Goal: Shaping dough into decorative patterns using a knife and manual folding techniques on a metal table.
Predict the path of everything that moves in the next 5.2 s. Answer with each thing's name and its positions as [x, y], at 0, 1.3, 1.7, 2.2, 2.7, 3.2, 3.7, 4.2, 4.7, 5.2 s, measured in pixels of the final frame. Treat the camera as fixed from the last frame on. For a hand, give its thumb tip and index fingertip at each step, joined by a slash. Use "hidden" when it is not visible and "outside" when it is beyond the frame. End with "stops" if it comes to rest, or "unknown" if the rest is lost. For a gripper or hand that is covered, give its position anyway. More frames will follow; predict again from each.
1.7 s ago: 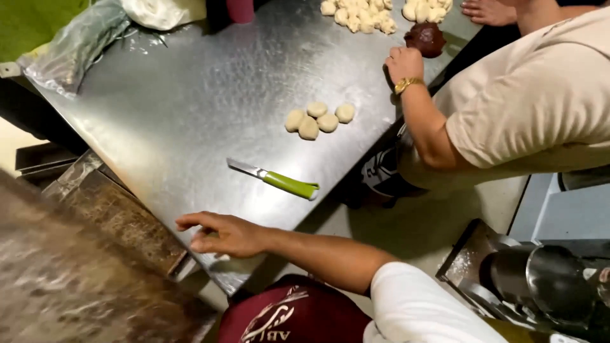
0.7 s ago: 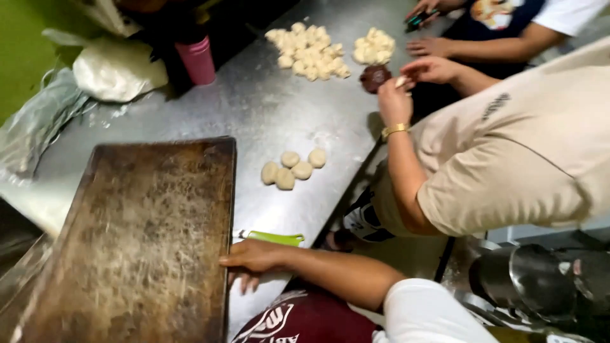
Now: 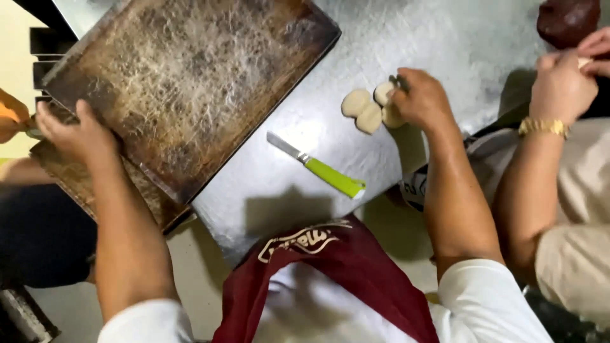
green-handled knife: [316, 166] [316, 166] [333, 133] [331, 223] [325, 233] [342, 220] [342, 151] [337, 138] stops
filled dough piece: [385, 93] [282, 186] [288, 179] [298, 186] [292, 190] [300, 185] [289, 176] [290, 183] [308, 193] [297, 186]
left hand: [79, 103]/[37, 102] [320, 214]/[307, 203] [325, 211]/[307, 182] [295, 214]/[289, 197] [294, 220]/[282, 201] [307, 198]/[302, 191] [308, 202]/[284, 191] [308, 213]/[299, 211] [304, 195]/[299, 192] [289, 185]/[283, 169]
right hand: [392, 90]/[400, 69] [266, 179]/[262, 162] [348, 159]/[345, 137] [352, 245]/[332, 203] [355, 266]/[327, 227] [367, 243]/[340, 210] [325, 187]/[320, 173] [316, 209]/[309, 204] [328, 190]/[323, 186] [313, 189]/[310, 174]

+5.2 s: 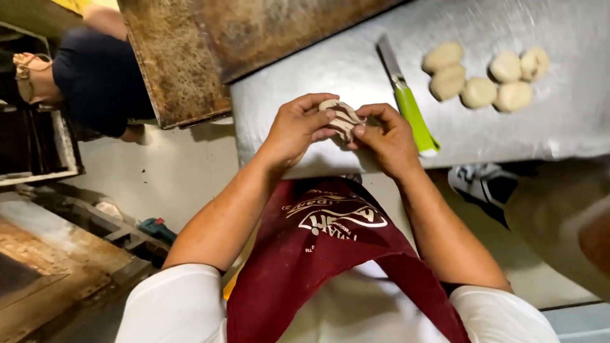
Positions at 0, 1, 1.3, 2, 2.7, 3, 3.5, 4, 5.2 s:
green-handled knife: [405, 97] [405, 97] [405, 97] [405, 97] [416, 98] [382, 165] [358, 167] [382, 168] [402, 78]
filled dough piece: [341, 119] outside stops
filled dough piece: [442, 56] [442, 56] [438, 48] [337, 117] [352, 117] [345, 117] [343, 117] [351, 116] [333, 126]
left hand: [334, 113]/[335, 97] outside [273, 36]/[276, 11] [355, 164]/[348, 132] [380, 158]/[366, 105] [323, 137]/[319, 113] [329, 151]/[333, 124] [354, 132]/[347, 129] [343, 156]/[319, 143]
right hand: [355, 131]/[358, 115] outside [450, 30]/[444, 12] [346, 113]/[324, 103] [418, 128]/[421, 85] [378, 183]/[378, 131] [365, 205]/[359, 160] [396, 206]/[381, 163] [346, 108]/[357, 116]

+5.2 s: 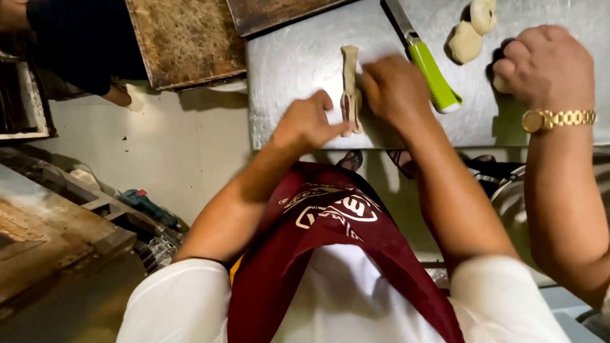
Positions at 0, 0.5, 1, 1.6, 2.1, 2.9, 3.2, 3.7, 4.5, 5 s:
green-handled knife: [419, 52] [419, 52] [419, 52] [419, 52] [419, 52] [419, 52] [419, 52] [402, 129] [376, 113] [419, 96]
filled dough piece: [350, 92] [370, 113] [354, 28] outside outside hidden hidden hidden hidden hidden
filled dough piece: [483, 14] [483, 14] [483, 14] [483, 14] [475, 10] [397, 66] [365, 89] [364, 90] [362, 88] [362, 76]
left hand: [354, 127]/[329, 113] [365, 114]/[356, 104] [337, 28]/[339, 7] outside outside [385, 126]/[377, 111] [395, 136]/[385, 97] [348, 115]/[344, 89] [371, 128]/[366, 100] [352, 28]/[343, 31]
right hand: [363, 75]/[373, 85] [375, 128]/[376, 120] [362, 60]/[371, 36] outside [470, 7]/outside [338, 71]/[342, 65] [374, 58]/[378, 38] [401, 155]/[400, 97] [382, 145]/[378, 99] [430, 122]/[427, 76]

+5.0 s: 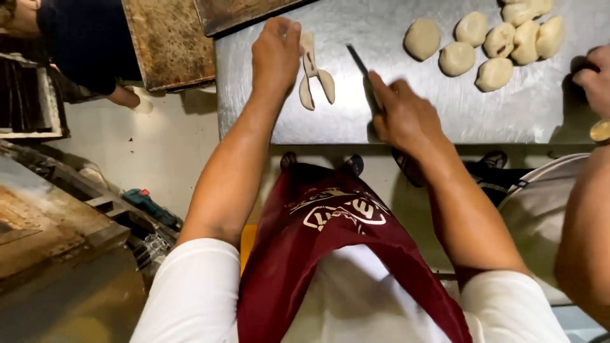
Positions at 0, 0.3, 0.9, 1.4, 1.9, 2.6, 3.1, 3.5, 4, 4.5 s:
green-handled knife: [375, 93] [394, 48] [394, 48] [394, 48] [394, 48] [394, 48] [394, 48] [394, 48] [394, 48] [394, 40]
filled dough piece: [313, 72] [302, 73] [301, 85] [320, 107] [324, 60] outside hidden hidden hidden hidden
filled dough piece: [422, 39] [422, 39] [422, 39] [422, 39] [422, 39] [422, 39] [422, 39] outside [305, 97] [323, 93]
left hand: [295, 24]/[292, 28] [301, 103]/[292, 87] [307, 125]/[291, 111] [321, 114]/[311, 101] [318, 49]/[308, 40] outside outside [292, 89]/[279, 56] [345, 129]/[336, 104] [350, 132]/[336, 79]
right hand: [379, 118]/[373, 72] [318, 100]/[316, 78] [318, 94]/[327, 97] [334, 121]/[333, 106] [332, 78]/[339, 58] outside outside [457, 15]/outside [290, 69]/[293, 54] [399, 71]/[398, 27]

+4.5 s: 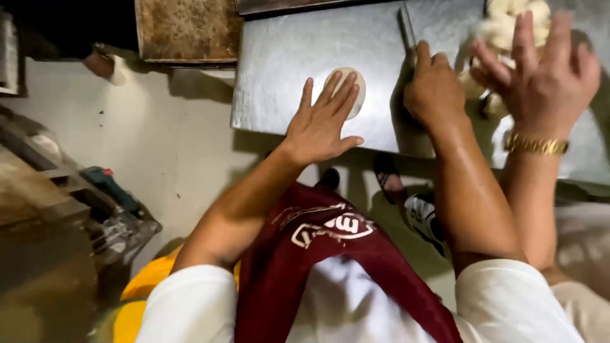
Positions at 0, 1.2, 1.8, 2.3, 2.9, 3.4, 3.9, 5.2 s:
green-handled knife: [416, 55] [364, 137] [407, 51] stops
filled dough piece: [344, 92] [347, 85] [344, 65] [332, 75] [352, 101] [357, 56] outside hidden
filled dough piece: hidden hidden [490, 19] [490, 19] [490, 19] [490, 19] [490, 19] [365, 66]
left hand: [364, 136]/[359, 81] [350, 109]/[347, 102] [343, 111]/[329, 91] [333, 121]/[321, 113] [344, 98]/[340, 89] [349, 40]/[351, 20] outside [336, 119]/[329, 89]
right hand: [421, 85]/[425, 43] [375, 173]/[370, 128] [363, 105]/[367, 91] [344, 118]/[341, 116] [367, 115]/[367, 109] [367, 74]/[375, 62] outside [373, 95]/[374, 84]

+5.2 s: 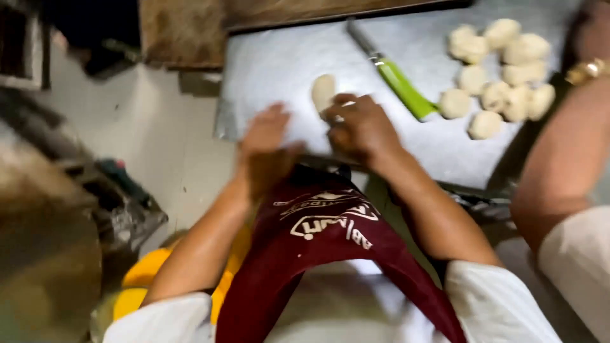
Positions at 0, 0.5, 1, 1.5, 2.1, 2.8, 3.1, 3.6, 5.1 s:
green-handled knife: [389, 71] [389, 71] [375, 131] [327, 133] [359, 119] [400, 101] stops
filled dough piece: [325, 95] [317, 102] [323, 105] [318, 98] [325, 103] [315, 76] [313, 86] [314, 102] [345, 34]
left hand: [301, 143]/[290, 116] [337, 148]/[333, 113] [325, 135]/[314, 98] [314, 135]/[311, 114] [324, 131]/[328, 115] [319, 114]/[303, 92] [312, 118]/[300, 110] [302, 102]/[291, 86] [345, 12]/[350, 1]
right hand: [335, 123]/[335, 113] [291, 62]/[291, 48] [373, 148]/[373, 97] [324, 164]/[322, 118] [342, 168]/[346, 132] [342, 115]/[342, 99] [330, 124]/[329, 113] [306, 52]/[292, 22] [369, 58]/[365, 55]

